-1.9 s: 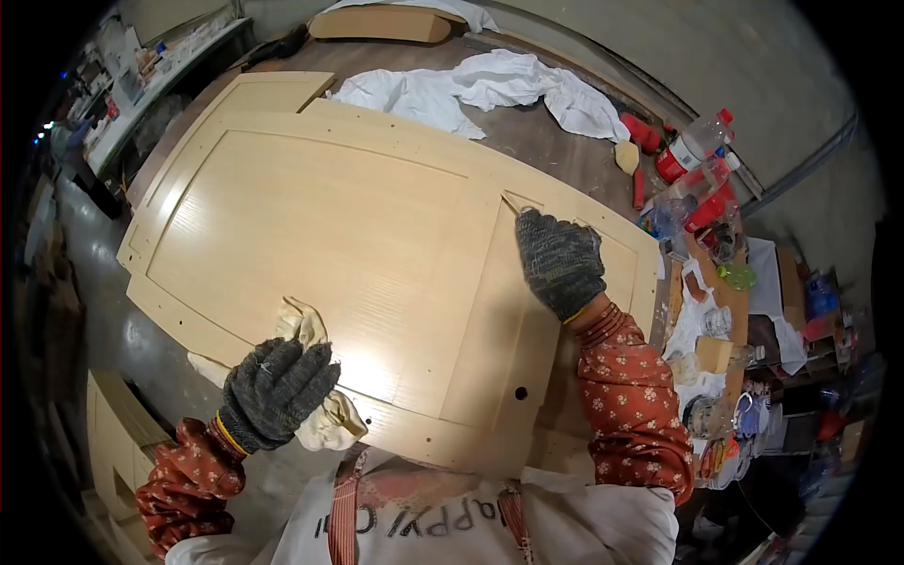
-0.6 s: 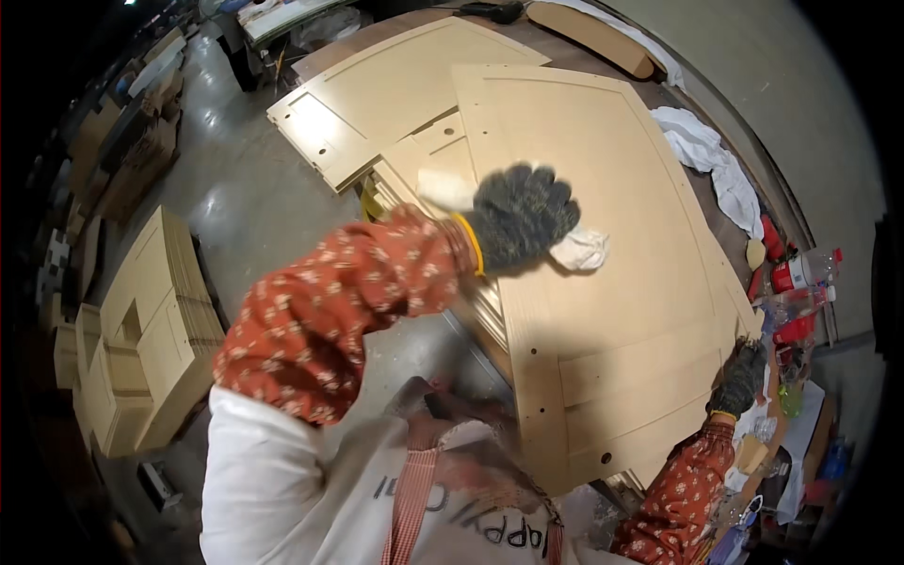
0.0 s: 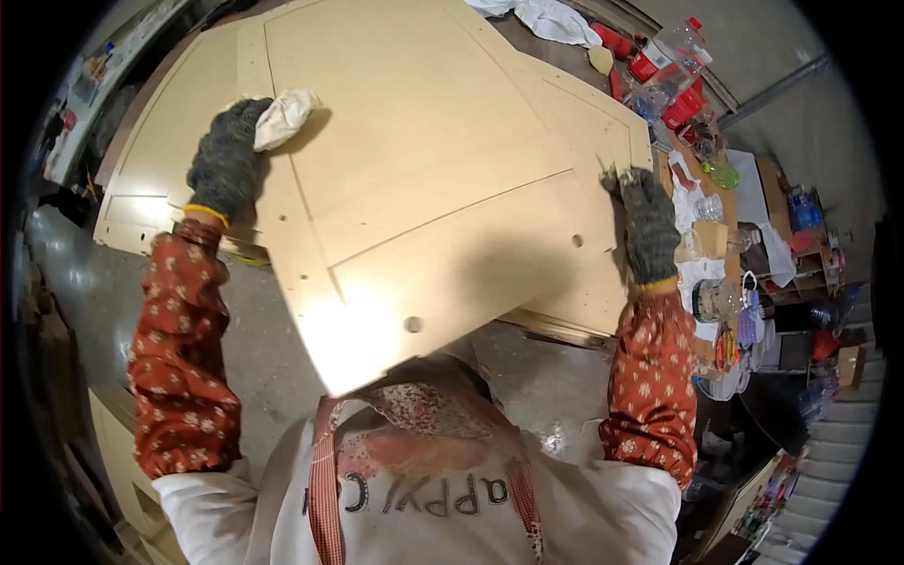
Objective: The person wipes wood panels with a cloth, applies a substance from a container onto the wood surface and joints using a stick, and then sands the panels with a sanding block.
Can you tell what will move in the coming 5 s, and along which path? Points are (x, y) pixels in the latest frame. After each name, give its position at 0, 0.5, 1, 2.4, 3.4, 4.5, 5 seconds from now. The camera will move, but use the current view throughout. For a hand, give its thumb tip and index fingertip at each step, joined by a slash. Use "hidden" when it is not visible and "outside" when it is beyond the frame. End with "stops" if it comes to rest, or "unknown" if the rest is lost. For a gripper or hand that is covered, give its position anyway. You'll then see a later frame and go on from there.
light wood cabinet door panel: (410, 162) (377, 159) (365, 169) (420, 150) (434, 144) (428, 110) (439, 113)
stained cream wiping cloth: (275, 124) (254, 129) (237, 136) (318, 120) (332, 127) (387, 81) (390, 81)
flat applicator stick: (600, 165) (550, 167) (531, 166) (594, 168) (615, 185) hidden (688, 241)
left hand: (254, 138)/(262, 99) (246, 148)/(246, 112) (225, 156)/(228, 118) (303, 132)/(314, 87) (316, 135)/(337, 97) (388, 106)/(422, 81) (401, 109)/(429, 83)
right hand: (621, 186)/(619, 172) (583, 170)/(587, 164) (550, 152)/(558, 150) (612, 178)/(621, 174) (649, 211)/(650, 194) (687, 245)/(687, 246) (702, 246)/(701, 242)

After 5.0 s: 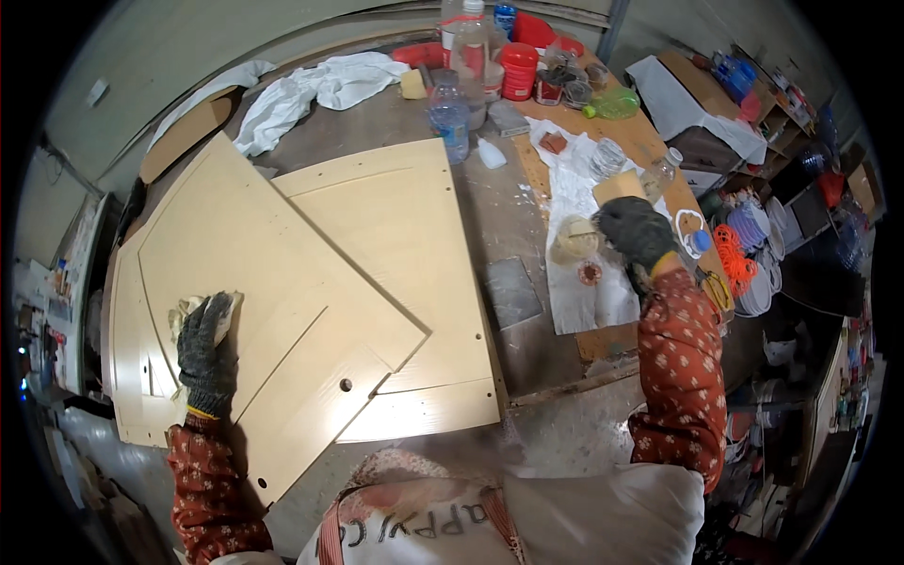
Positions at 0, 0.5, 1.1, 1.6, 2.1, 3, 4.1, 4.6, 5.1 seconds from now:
light wood cabinet door panel: (261, 290) (220, 317) (213, 328) (211, 327) (213, 328) (178, 376) (203, 377) (243, 331) (240, 337)
stained cream wiping cloth: (201, 322) (197, 320) (190, 323) (191, 319) (192, 321) (212, 355) (181, 330) stops
flat applicator stick: (583, 230) (401, 249) (374, 284) (375, 287) (361, 293) (352, 254) (283, 308) (323, 369) (306, 373)
left hand: (222, 329)/(223, 300) (229, 332)/(225, 293) (239, 328)/(226, 302) (237, 321)/(228, 299) (240, 323)/(232, 304) (208, 393)/(176, 343) (188, 450)/(187, 448) (167, 410)/(159, 418) (167, 413)/(161, 413)
right hand: (601, 228)/(602, 220) (438, 250)/(421, 236) (399, 274)/(380, 258) (405, 287)/(386, 266) (393, 305)/(372, 285) (377, 243)/(366, 230) (296, 297)/(291, 286) (343, 348)/(327, 340) (326, 352)/(306, 351)

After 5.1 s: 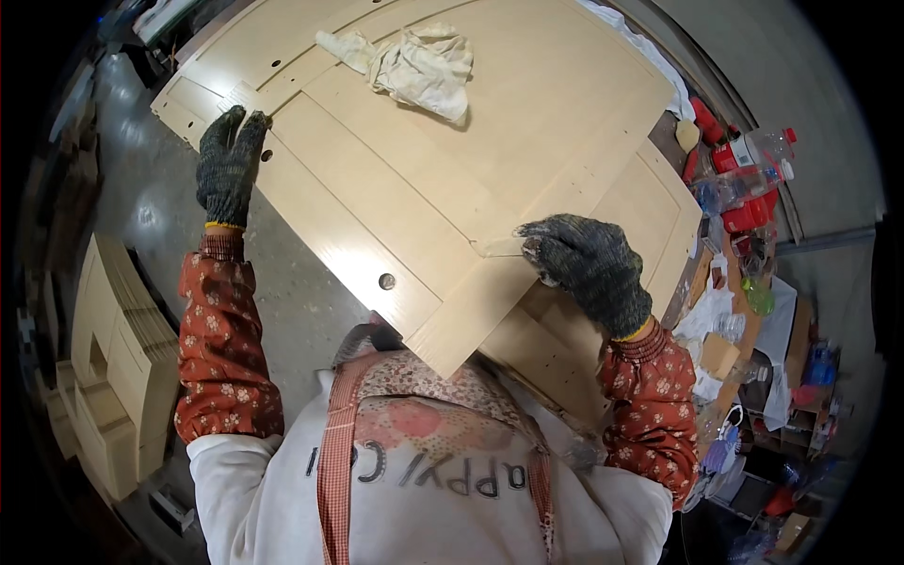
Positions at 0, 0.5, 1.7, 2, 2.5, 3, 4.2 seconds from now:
light wood cabinet door panel: (466, 148) (465, 152) (456, 148) (459, 145) (497, 118) stops
stained cream wiping cloth: (415, 71) (415, 71) (415, 71) (415, 71) (448, 65) (426, 142) (441, 210)
flat applicator stick: (501, 247) (517, 240) (516, 242) (507, 257) (534, 262) (664, 373) (717, 397)
left hand: (255, 118)/(241, 111) (255, 121)/(238, 113) (258, 116)/(241, 112) (259, 116)/(244, 112) (423, 85)/(424, 28) (448, 175)/(455, 151) (416, 241)/(445, 224)
right hand: (541, 254)/(530, 235) (548, 247)/(540, 230) (548, 254)/(543, 238) (542, 277)/(531, 259) (554, 303)/(554, 277) (653, 406)/(666, 395) (707, 422)/(715, 416)

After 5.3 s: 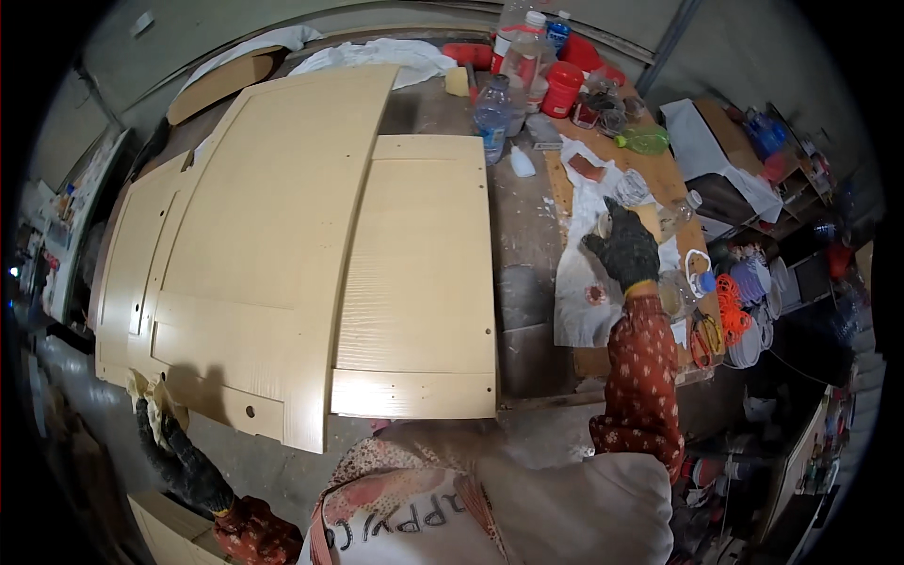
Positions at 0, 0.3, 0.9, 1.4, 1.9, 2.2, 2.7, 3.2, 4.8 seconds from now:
light wood cabinet door panel: (257, 233) (257, 233) (257, 233) (257, 233) (257, 233) (257, 233) (257, 233) (257, 233) (271, 219)
stained cream wiping cloth: (158, 398) (177, 346) (191, 329) (195, 327) (201, 320) (204, 323) (205, 319) (202, 319) (214, 331)
flat applicator stick: (603, 223) (606, 231) (613, 249) (613, 249) (613, 249) (613, 249) (613, 249) (613, 249) hidden
clear bluish water bottle with blue label: (492, 119) (492, 119) (492, 119) (502, 120) (539, 186) (544, 196) (567, 198) (582, 190) (541, 122)
left hand: (167, 424)/(148, 405) (183, 375)/(163, 354) (195, 357)/(176, 334) (193, 356)/(195, 348) (196, 346)/(179, 321) (199, 348)/(182, 323) (200, 345)/(184, 320) (201, 345)/(184, 320) (215, 354)/(195, 327)
right hand: (589, 241)/(608, 200) (596, 250)/(611, 209) (507, 160)/(537, 123) (467, 125)/(498, 112) (520, 173)/(530, 175) (556, 182)/(544, 175) (585, 201)/(573, 185) (605, 204)/(590, 180) (536, 142)/(550, 120)

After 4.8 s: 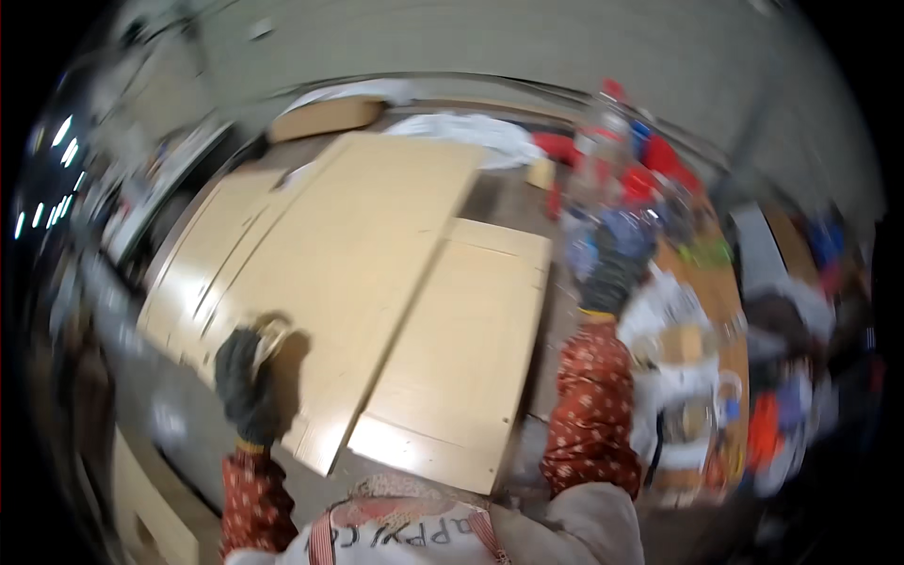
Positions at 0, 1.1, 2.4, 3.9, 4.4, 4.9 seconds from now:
light wood cabinet door panel: (346, 268) (320, 302) (389, 309) (338, 315) stops
stained cream wiping cloth: (268, 343) (187, 331) (255, 448) (294, 287) stops
small cup of beige filler: (648, 349) hidden (643, 356) (225, 429) (227, 442) (241, 437)
clear bluish water bottle with blue label: (607, 237) (559, 219) (559, 219) hidden hidden hidden
left hand: (262, 361)/(252, 333) (174, 337)/(172, 327) (244, 450)/(246, 434) (234, 440)/(226, 397) (239, 459)/(234, 414) (238, 436)/(239, 406)
right hand: (601, 255)/(618, 234) (594, 322)/(610, 291) (659, 348)/(679, 341) (227, 470)/(219, 443) (200, 467)/(197, 452) (210, 466)/(201, 447)

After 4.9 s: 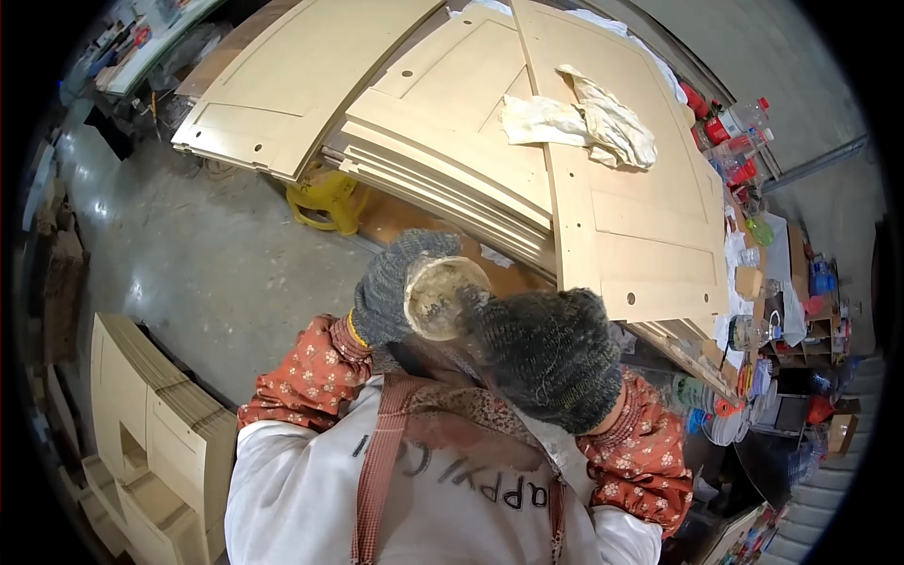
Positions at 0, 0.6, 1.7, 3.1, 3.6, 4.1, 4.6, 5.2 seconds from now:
flat applicator stick: (459, 302) (415, 297) (388, 287) (375, 297) (375, 292) (469, 335) (543, 367) (575, 346)
small cup of beige filler: (445, 297) (414, 294) (385, 284) (381, 295) (377, 293) (419, 316) (489, 344) (492, 334)
left hand: (425, 296)/(436, 249) (415, 298)/(409, 238) (391, 293)/(366, 234) (379, 300)/(363, 245) (379, 308)/(358, 249) (414, 314)/(418, 276) (486, 366)/(500, 318) (491, 356)/(502, 313)
right hand: (476, 353)/(460, 322) (435, 345)/(420, 316) (420, 335)/(407, 302) (401, 355)/(383, 318) (405, 342)/(385, 307) (447, 370)/(441, 336) (559, 399)/(562, 377) (586, 373)/(573, 365)

